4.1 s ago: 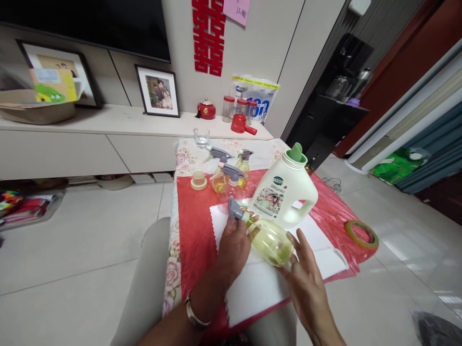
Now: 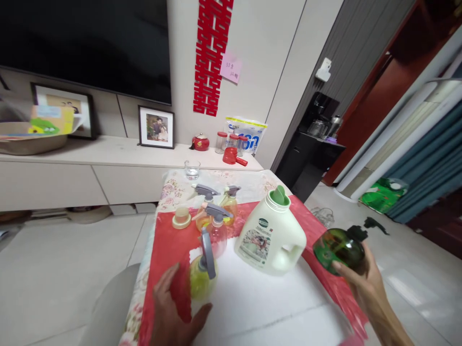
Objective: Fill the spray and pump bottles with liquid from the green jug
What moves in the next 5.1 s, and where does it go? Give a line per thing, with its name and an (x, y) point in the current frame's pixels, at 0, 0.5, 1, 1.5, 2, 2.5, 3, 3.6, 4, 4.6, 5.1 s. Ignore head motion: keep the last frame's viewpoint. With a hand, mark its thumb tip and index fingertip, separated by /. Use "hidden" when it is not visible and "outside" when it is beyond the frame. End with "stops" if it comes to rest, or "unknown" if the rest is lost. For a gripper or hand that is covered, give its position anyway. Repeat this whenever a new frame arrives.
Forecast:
dark green pump bottle: (339, 251) outside outside (286, 343) (335, 308) (321, 252) (309, 201) (307, 197) (305, 193) (300, 186) (299, 183)
dark pump head with white tube: (367, 229) (299, 315) (287, 315) (279, 296) (258, 286) (257, 284) (257, 285) stops
left hand: (201, 297)/(175, 268) outside/(291, 298) outside/(305, 334) (287, 336)/(293, 306) (268, 300)/(265, 278) (264, 289)/(262, 282) (265, 290)/(264, 285) (264, 293)/(264, 286) stops
right hand: (332, 261)/(347, 234) outside/(281, 298) outside/(275, 302) outside/(280, 290) (326, 317)/(338, 269) unknown

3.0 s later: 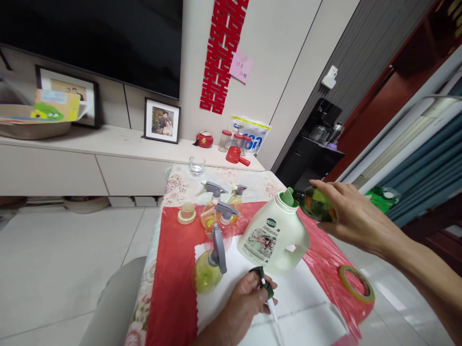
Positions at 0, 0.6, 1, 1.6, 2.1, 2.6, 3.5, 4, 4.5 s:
dark green pump bottle: (318, 205) (315, 201) (313, 197) (310, 190) (310, 187) (309, 185) (347, 248) (330, 339) (295, 317)
dark pump head with white tube: (263, 282) (264, 283) (264, 284) (263, 284) (263, 285) (264, 285) (258, 277) (245, 262) (255, 273)
left hand: (272, 287)/(268, 282) (271, 289)/(269, 283) (271, 290)/(269, 285) (270, 291)/(269, 285) (271, 291)/(270, 286) (272, 291)/(270, 287) (263, 282)/(262, 275) (250, 266)/(248, 257) (260, 280)/(258, 268)
right hand: (319, 216)/(310, 183) (329, 211)/(304, 182) (330, 204)/(301, 181) (331, 195)/(298, 180) (328, 189)/(295, 180) (329, 187)/(295, 179) (340, 262)/(333, 217) outside/(319, 301) (299, 341)/(294, 282)

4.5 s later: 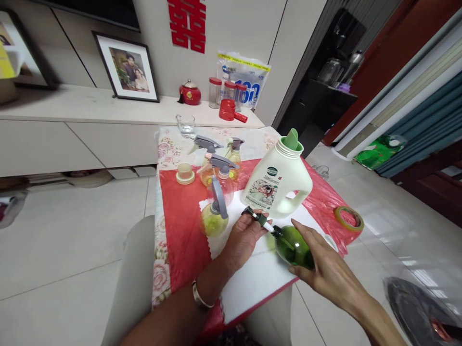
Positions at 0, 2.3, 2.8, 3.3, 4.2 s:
dark green pump bottle: (294, 246) (163, 206) (196, 188) (192, 193) (192, 193)
dark pump head with white tube: (256, 217) (110, 188) (189, 174) (188, 170) (188, 170)
left hand: (262, 222)/(259, 214) (184, 222)/(156, 182) (205, 199)/(190, 175) (179, 218)/(166, 197) (235, 272)/(241, 268)

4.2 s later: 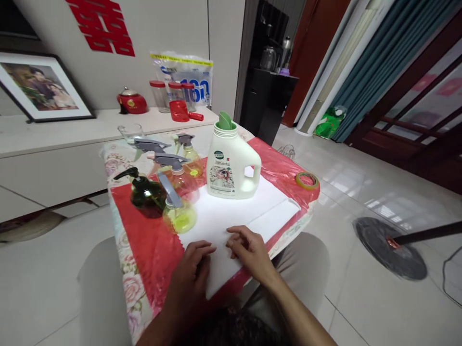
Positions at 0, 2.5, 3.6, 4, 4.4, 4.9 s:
right hand: (227, 241)/(225, 234) (228, 210)/(231, 228) unknown

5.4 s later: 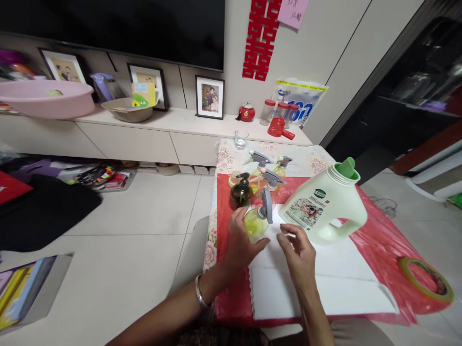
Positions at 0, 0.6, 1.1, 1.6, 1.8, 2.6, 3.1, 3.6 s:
yellow translucent spray bottle: (255, 224) (266, 235) (269, 238) (269, 237) (269, 237) (259, 229) (262, 230) (267, 230)
grey and mint trigger spray head: (266, 206) (280, 219) (279, 221) (294, 222) (354, 222) (279, 239) stops
left hand: (265, 234)/(247, 210) (275, 237)/(266, 218) (279, 244)/(273, 223) unknown
right hand: (280, 234)/(281, 228) (270, 226)/(277, 225) (277, 231)/(275, 218) (287, 228)/(292, 216) (324, 224)/(335, 210) (286, 243)/(281, 234) (354, 228)/(369, 222) (343, 211)/(346, 212)

